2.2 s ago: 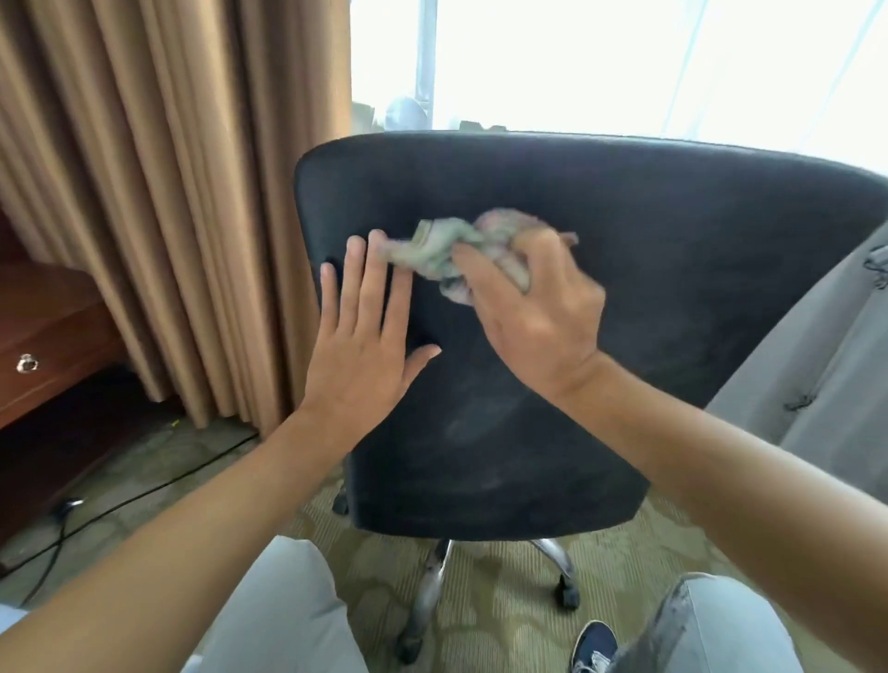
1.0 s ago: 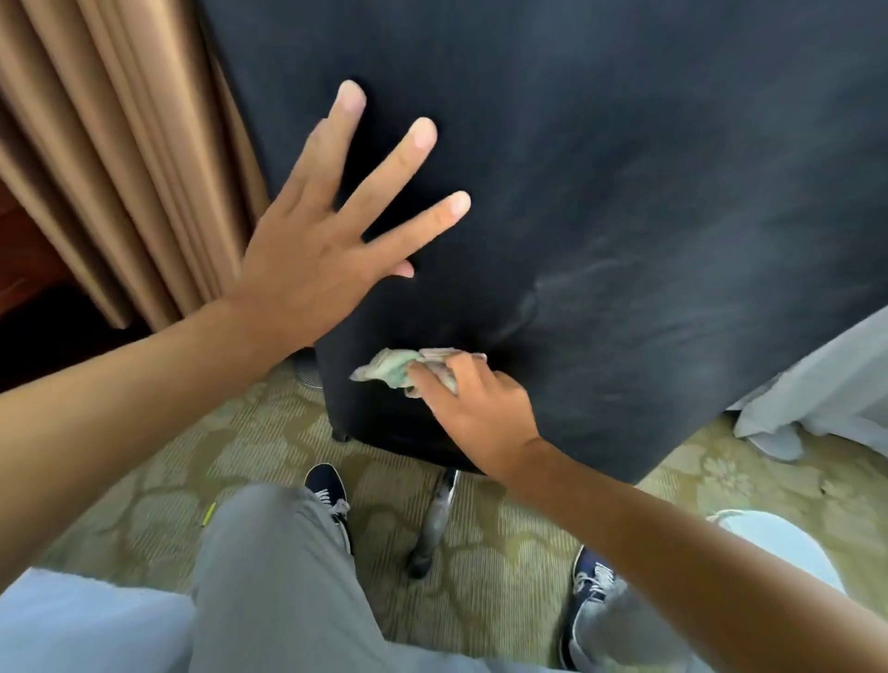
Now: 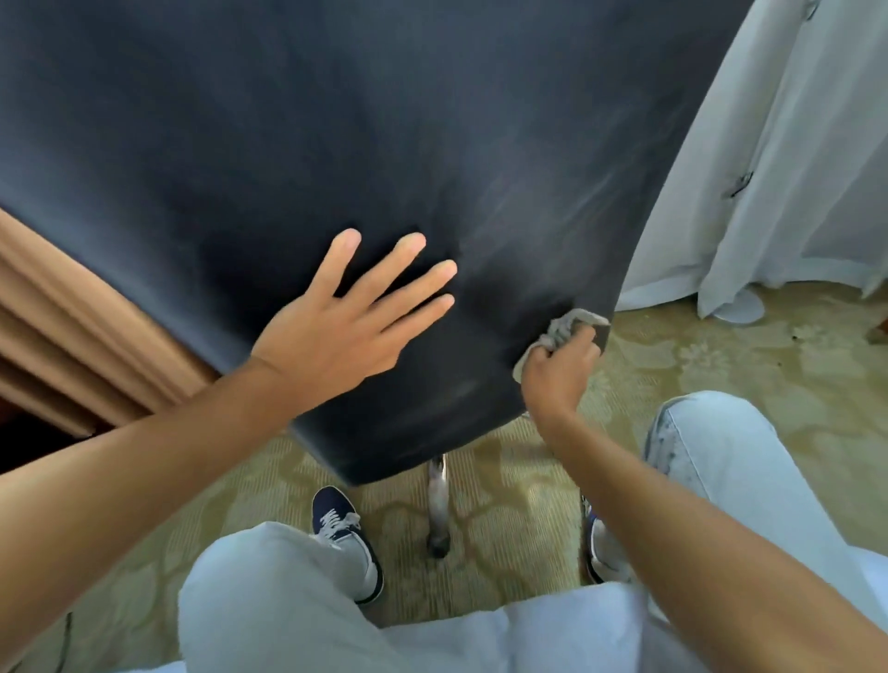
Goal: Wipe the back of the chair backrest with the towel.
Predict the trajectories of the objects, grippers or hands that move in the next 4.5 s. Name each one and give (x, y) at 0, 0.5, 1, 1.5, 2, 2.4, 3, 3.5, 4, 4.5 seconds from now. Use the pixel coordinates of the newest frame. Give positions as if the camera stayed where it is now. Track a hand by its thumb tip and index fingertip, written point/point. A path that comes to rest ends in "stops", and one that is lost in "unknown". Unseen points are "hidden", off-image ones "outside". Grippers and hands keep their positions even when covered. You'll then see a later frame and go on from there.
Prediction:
pale green towel: (561, 337) (515, 365) (434, 367) (454, 353) (583, 169) (643, 106) (473, 254) (613, 145) (511, 308) (290, 345)
left hand: (403, 314)/(444, 269) (434, 319)/(476, 270) (434, 324)/(477, 273) (433, 317)/(473, 266) (431, 320)/(470, 267) (389, 316)/(434, 263) (382, 300)/(406, 257) (295, 104)/outside (363, 139)/outside (140, 63)/outside
right hand: (545, 343)/(563, 330) (502, 370)/(521, 356) (433, 390)/(437, 371) (457, 356)/(465, 346) (567, 183)/(579, 156) (611, 134)/(637, 93) (490, 274)/(482, 241) (604, 161)/(622, 115) (494, 318)/(508, 289) (339, 376)/(315, 348)

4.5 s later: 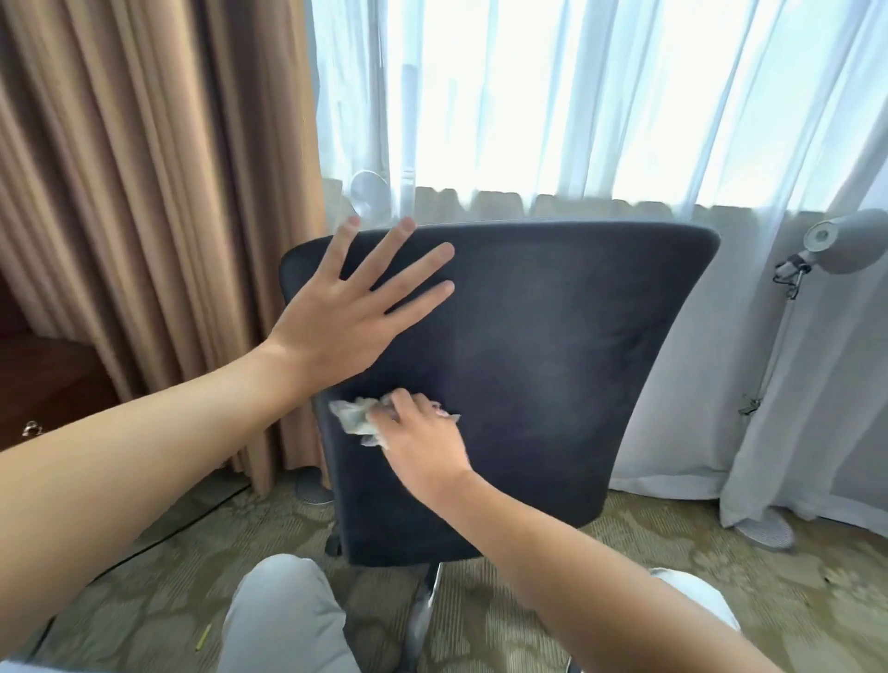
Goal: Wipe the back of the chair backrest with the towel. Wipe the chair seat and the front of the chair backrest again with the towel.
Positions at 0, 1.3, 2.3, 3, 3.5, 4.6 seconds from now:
pale green towel: (372, 418) (506, 421) (515, 468) (474, 543) (469, 527) (498, 484)
black leather swivel chair: (486, 395) (433, 436) (363, 406) (343, 410) (346, 407) (369, 408)
left hand: (384, 286)/(447, 262) (493, 297)/(461, 318) (410, 473)/(409, 442) (438, 544)/(422, 518) (413, 560)/(382, 530) (354, 532)/(324, 503)
right hand: (393, 448)/(386, 424) (503, 411)/(484, 389) (530, 482)/(533, 469) (478, 559)/(497, 552) (471, 529)/(492, 525) (493, 469)/(507, 481)

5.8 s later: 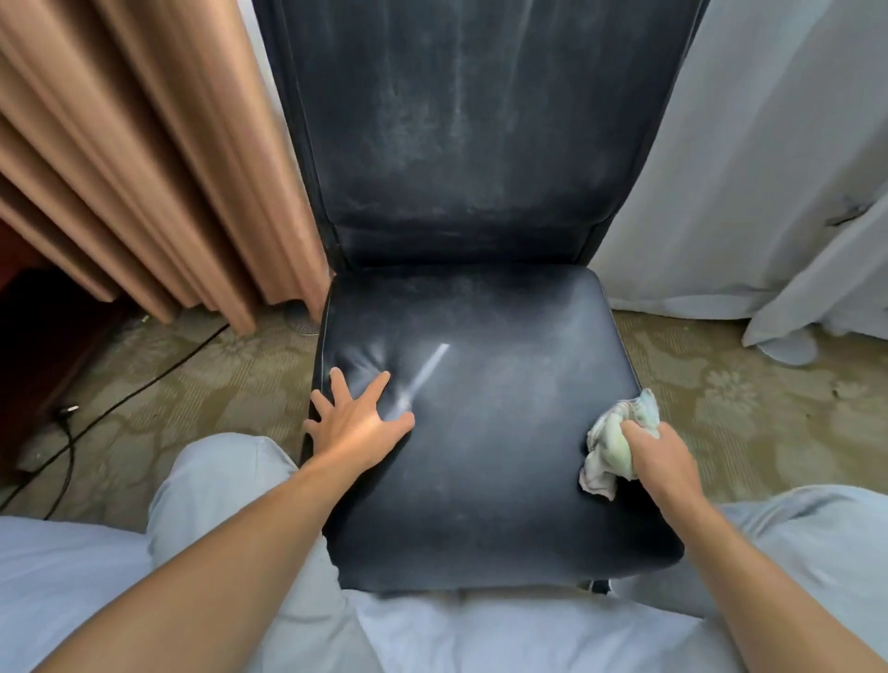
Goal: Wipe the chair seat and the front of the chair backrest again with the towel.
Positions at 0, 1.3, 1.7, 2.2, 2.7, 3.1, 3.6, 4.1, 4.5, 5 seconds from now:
pale green towel: (615, 441) (567, 355) (552, 276) (591, 283) (578, 284) (430, 276) (381, 261) (590, 272) (441, 273) (648, 292)
black leather swivel chair: (465, 243) (523, 245) stops
left hand: (409, 414)/(383, 372) (478, 352)/(467, 306) (477, 350)/(462, 311) (423, 322)/(419, 307) (419, 316)/(416, 307) (408, 311)/(410, 303) (401, 320)/(403, 315) (438, 323)/(433, 298) (444, 312)/(436, 283) (436, 305)/(437, 279)
right hand: (627, 426)/(629, 443) (552, 358)/(563, 337) (541, 286)/(559, 284) (589, 280)/(603, 282) (575, 280)/(590, 293) (440, 293)/(450, 283) (394, 272)/(396, 267) (592, 272)/(605, 278) (444, 277)/(456, 277) (643, 301)/(664, 310)

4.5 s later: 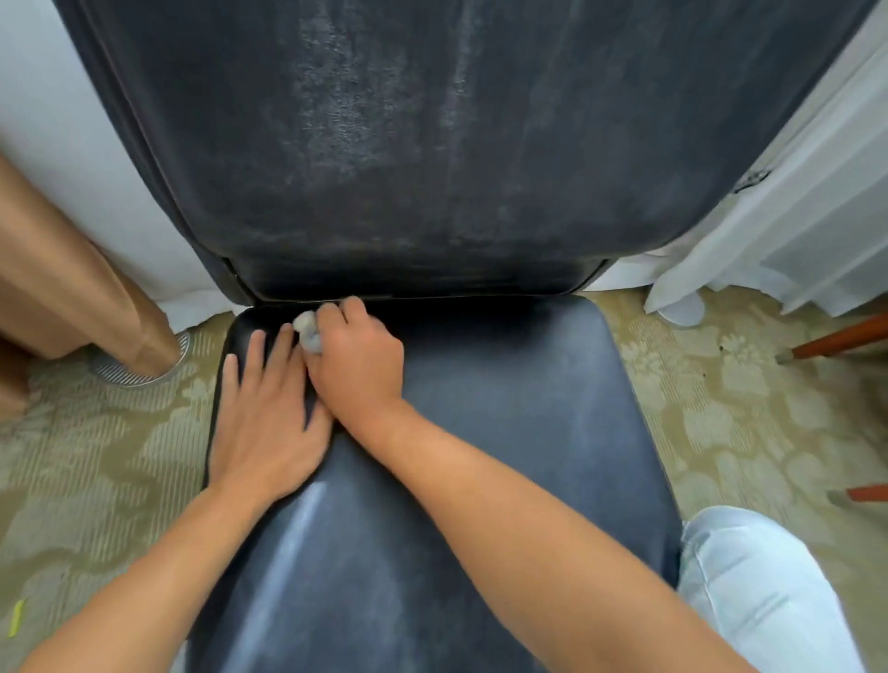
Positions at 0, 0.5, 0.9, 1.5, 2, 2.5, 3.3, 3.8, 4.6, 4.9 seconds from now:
pale green towel: (308, 330) (592, 315) (577, 302) (406, 285) (290, 281) (277, 285) (218, 294) outside outside outside
left hand: (323, 390)/(305, 336) (309, 380)/(305, 333) (343, 377)/(321, 322) (338, 379)/(317, 324) (320, 381)/(277, 333) (294, 388)/(271, 353) (300, 384)/(288, 376) (284, 321)/(267, 217) (245, 289)/(222, 145) (239, 284)/(225, 143)
right hand: (315, 337)/(334, 330) (589, 330)/(612, 336) (571, 301)/(591, 315) (415, 294)/(434, 291) (283, 294)/(311, 289) (279, 271)/(289, 294) (205, 298)/(234, 274) outside outside outside

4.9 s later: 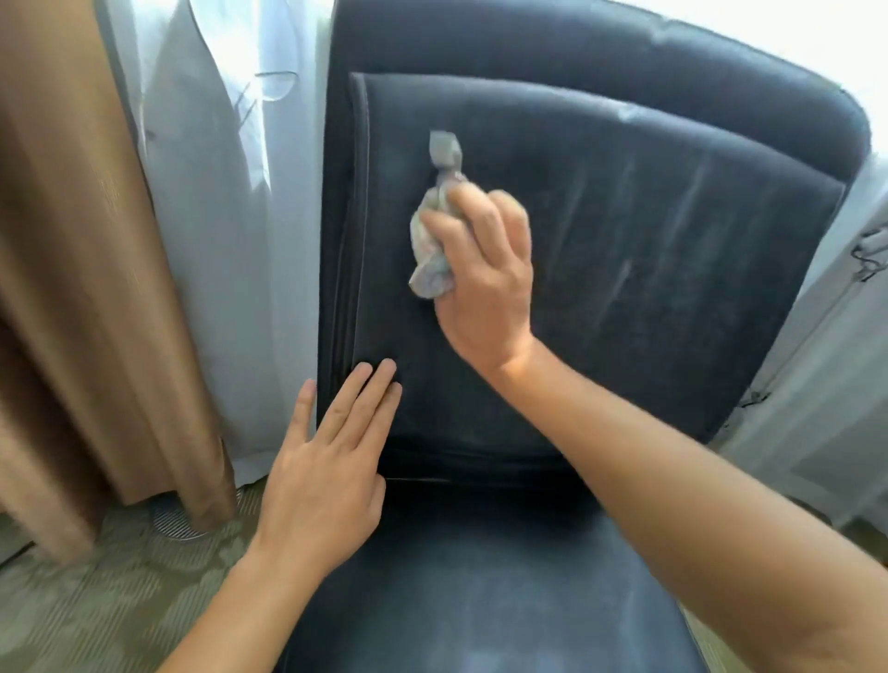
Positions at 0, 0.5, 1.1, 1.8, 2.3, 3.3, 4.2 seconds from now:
pale green towel: (436, 233) (609, 106) (661, 149) (702, 275) (538, 469) outside (505, 643)
left hand: (364, 471)/(385, 383) (413, 391)/(437, 305) (475, 329)/(500, 252) (490, 344)/(501, 258) (375, 535)/(393, 465) outside/(505, 617) outside/(450, 607)
right hand: (447, 215)/(444, 209) (629, 97)/(624, 63) (682, 122)/(677, 121) (717, 272)/(713, 280) (540, 458)/(556, 460) outside outside/(543, 604)

